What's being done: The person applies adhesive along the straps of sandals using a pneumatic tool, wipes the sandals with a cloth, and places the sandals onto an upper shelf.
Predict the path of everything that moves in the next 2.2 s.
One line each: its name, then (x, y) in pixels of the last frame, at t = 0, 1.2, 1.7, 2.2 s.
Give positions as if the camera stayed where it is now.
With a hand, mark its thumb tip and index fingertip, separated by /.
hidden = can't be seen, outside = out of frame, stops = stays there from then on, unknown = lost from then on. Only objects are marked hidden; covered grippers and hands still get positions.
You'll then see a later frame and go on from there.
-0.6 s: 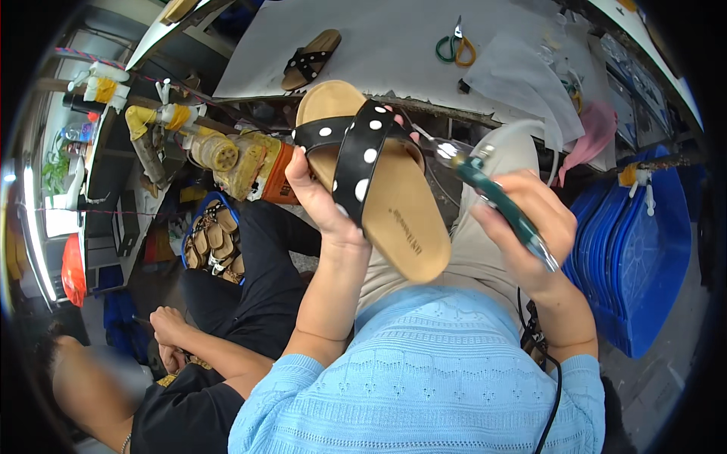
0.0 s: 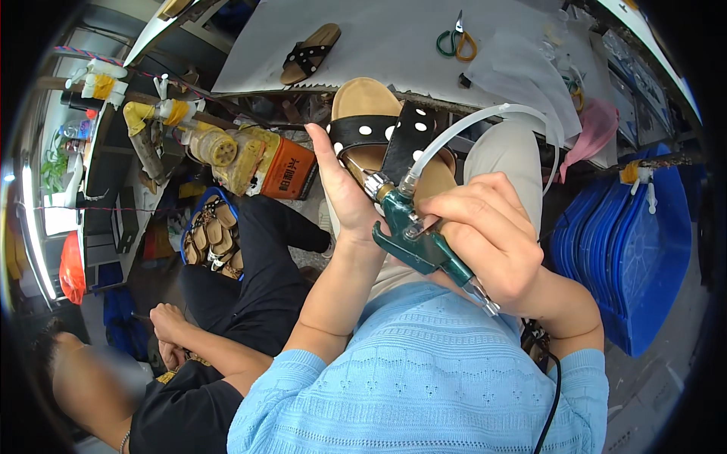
black polka-dot sandal with tan sole: (392, 153) (400, 156) (400, 156) (415, 154)
green pneumatic glue gun: (418, 239) (412, 240) (518, 247) (520, 223)
left hand: (310, 124)/(393, 107) (322, 133)/(408, 116) (376, 225)/(396, 102) (416, 252)/(403, 96)
right hand: (429, 263)/(449, 234) (434, 261)/(449, 242) (499, 295)/(522, 263) (507, 259)/(521, 239)

